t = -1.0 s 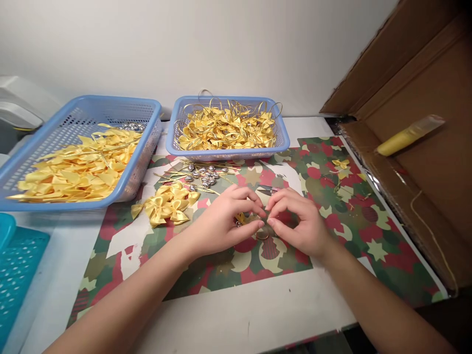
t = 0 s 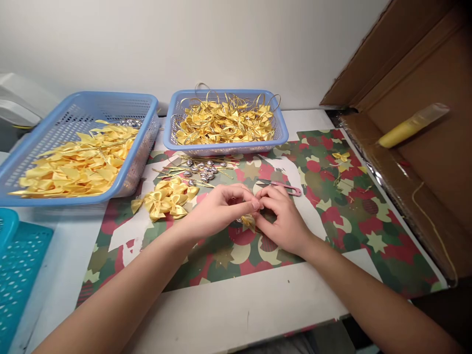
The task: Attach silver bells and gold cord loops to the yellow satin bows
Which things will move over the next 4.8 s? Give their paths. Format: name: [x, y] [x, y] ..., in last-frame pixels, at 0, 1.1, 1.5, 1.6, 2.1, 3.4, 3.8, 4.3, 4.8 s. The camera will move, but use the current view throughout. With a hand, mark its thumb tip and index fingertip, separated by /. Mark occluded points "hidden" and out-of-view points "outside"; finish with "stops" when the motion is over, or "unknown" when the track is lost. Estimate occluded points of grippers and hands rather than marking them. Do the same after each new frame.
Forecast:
yellow satin bow with bell and gold cord loop: [247, 222] [244, 220] [244, 221] [244, 221] [244, 222] [240, 222] stops
left hand: [261, 204]/[260, 214] [258, 197]/[256, 205] [256, 197]/[256, 205] [257, 197]/[256, 205] [259, 198]/[257, 208] [256, 195]/[255, 203] [254, 189]/[252, 199] [252, 186]/[249, 196] [251, 182]/[247, 195]
right hand: [255, 211]/[254, 217] [252, 211]/[249, 216] [257, 215]/[253, 218] [258, 215]/[255, 215] [249, 212]/[250, 219] [248, 214]/[247, 221] stops

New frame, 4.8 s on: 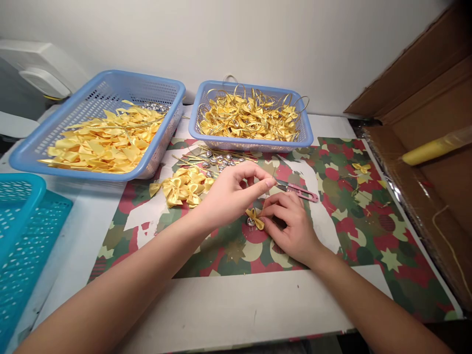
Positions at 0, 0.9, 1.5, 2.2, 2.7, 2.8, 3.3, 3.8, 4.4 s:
yellow satin bow with bell and gold cord loop: [254, 218] [246, 201] [252, 204] [252, 208] [247, 204] [247, 204] [242, 202] stops
pink thread snips: [297, 191] [297, 191] [292, 194] [290, 200] [269, 202] [265, 199] [256, 202] stops
left hand: [278, 180]/[271, 192] [272, 162]/[265, 171] [258, 164]/[255, 169] [270, 177]/[266, 185] [245, 158]/[244, 161] [244, 157]/[243, 161] [241, 154]/[241, 159] stops
right hand: [264, 215]/[261, 220] [271, 211]/[266, 218] [288, 192]/[290, 193] [284, 203]/[281, 198] [265, 206]/[278, 212] [260, 204]/[276, 209] [250, 207]/[269, 208] [247, 205]/[265, 208] [250, 202]/[268, 207]

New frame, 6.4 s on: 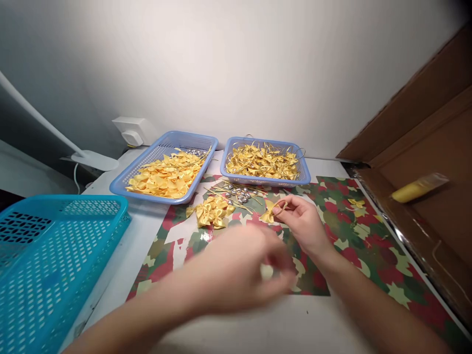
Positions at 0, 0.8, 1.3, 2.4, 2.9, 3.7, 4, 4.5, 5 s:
yellow satin bow with bell and gold cord loop: [269, 212] [275, 206] [274, 205] [276, 211] [280, 211] [279, 220] [271, 203] [272, 210] [272, 214]
left hand: [283, 254]/[265, 256] [270, 209]/[265, 219] [269, 207]/[267, 215] [271, 213]/[268, 222] [270, 212]/[268, 223] [280, 215]/[274, 216] [274, 208]/[264, 196] [278, 213]/[273, 210] [268, 214]/[272, 217]
right hand: [271, 209]/[277, 211] [281, 214]/[280, 214] [277, 211]/[277, 213] [284, 212]/[285, 225] [290, 214]/[296, 226] [292, 210]/[295, 215] [279, 221]/[292, 224] [281, 213]/[280, 222] [280, 216]/[281, 226]

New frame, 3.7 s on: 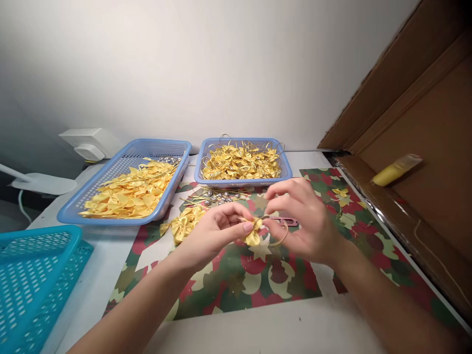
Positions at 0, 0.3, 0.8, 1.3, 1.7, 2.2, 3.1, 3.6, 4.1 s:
yellow satin bow with bell and gold cord loop: [255, 230] [247, 210] [250, 218] [251, 222] [251, 219] [251, 222] [252, 218] [252, 217] [249, 220]
left hand: [256, 225]/[252, 225] [251, 216]/[240, 203] [255, 221]/[251, 217] [248, 222]/[251, 225] [250, 226]/[250, 225] [249, 222]/[244, 238] [246, 223]/[242, 232] [248, 222]/[245, 232] [243, 220]/[241, 237]
right hand: [269, 217]/[271, 222] [257, 229]/[270, 232] [259, 220]/[259, 231] [260, 223]/[262, 234] [262, 220]/[269, 233] [260, 223]/[266, 238] [262, 220]/[269, 236] [260, 220]/[265, 235] [261, 221]/[266, 239]

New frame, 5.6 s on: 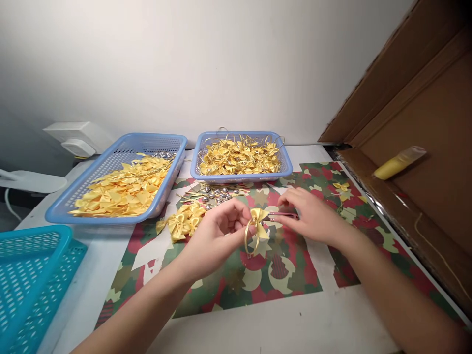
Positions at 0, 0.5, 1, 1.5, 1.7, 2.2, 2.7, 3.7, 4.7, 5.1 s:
yellow satin bow with bell and gold cord loop: [258, 222] [259, 223] [259, 220] [260, 221] [260, 220] [259, 221] [260, 221] [262, 226] [265, 238] [265, 231]
pink thread snips: [283, 215] [288, 204] [282, 227] [283, 225] [283, 225] [283, 225] [284, 226] [291, 223] [285, 231] [290, 229]
left hand: [258, 225]/[249, 226] [258, 223]/[261, 212] [255, 228]/[264, 219] [255, 228]/[262, 213] [257, 228]/[263, 211] [256, 229]/[260, 212] [257, 229]/[260, 210] [260, 226]/[265, 211] [268, 234]/[274, 220] [264, 230]/[270, 218]
right hand: [276, 217]/[281, 213] [289, 209]/[289, 212] [287, 227]/[288, 227] [285, 225]/[289, 227] [285, 224]/[289, 227] [288, 225]/[291, 226] [288, 225]/[291, 226] [296, 225]/[296, 222] [288, 234]/[290, 231] [294, 231]/[297, 228]

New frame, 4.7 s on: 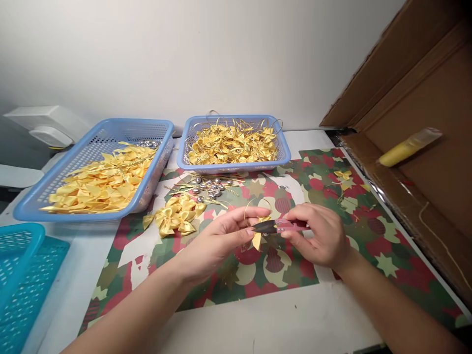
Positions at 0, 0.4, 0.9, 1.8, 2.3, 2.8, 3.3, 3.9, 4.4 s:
yellow satin bow with bell and gold cord loop: [257, 234] [257, 227] [258, 230] [255, 218] [249, 221] [249, 224] [251, 226] [250, 219] [257, 223]
pink thread snips: [280, 226] [285, 224] [282, 224] [288, 213] [291, 200] [280, 223] [280, 223] [283, 223] [285, 219]
left hand: [260, 230]/[268, 214] [256, 226]/[264, 211] [256, 227]/[266, 213] [248, 217]/[256, 218] [258, 227]/[255, 219] [260, 231]/[256, 220] [262, 234]/[257, 221] [259, 229]/[251, 213] [254, 231]/[260, 236]
right hand: [283, 230]/[286, 225] [289, 226]/[293, 222] [289, 226]/[292, 224] [291, 216]/[292, 212] [292, 204]/[295, 201] [285, 229]/[288, 222] [284, 229]/[287, 224] [288, 225]/[290, 222] [290, 223]/[291, 220]

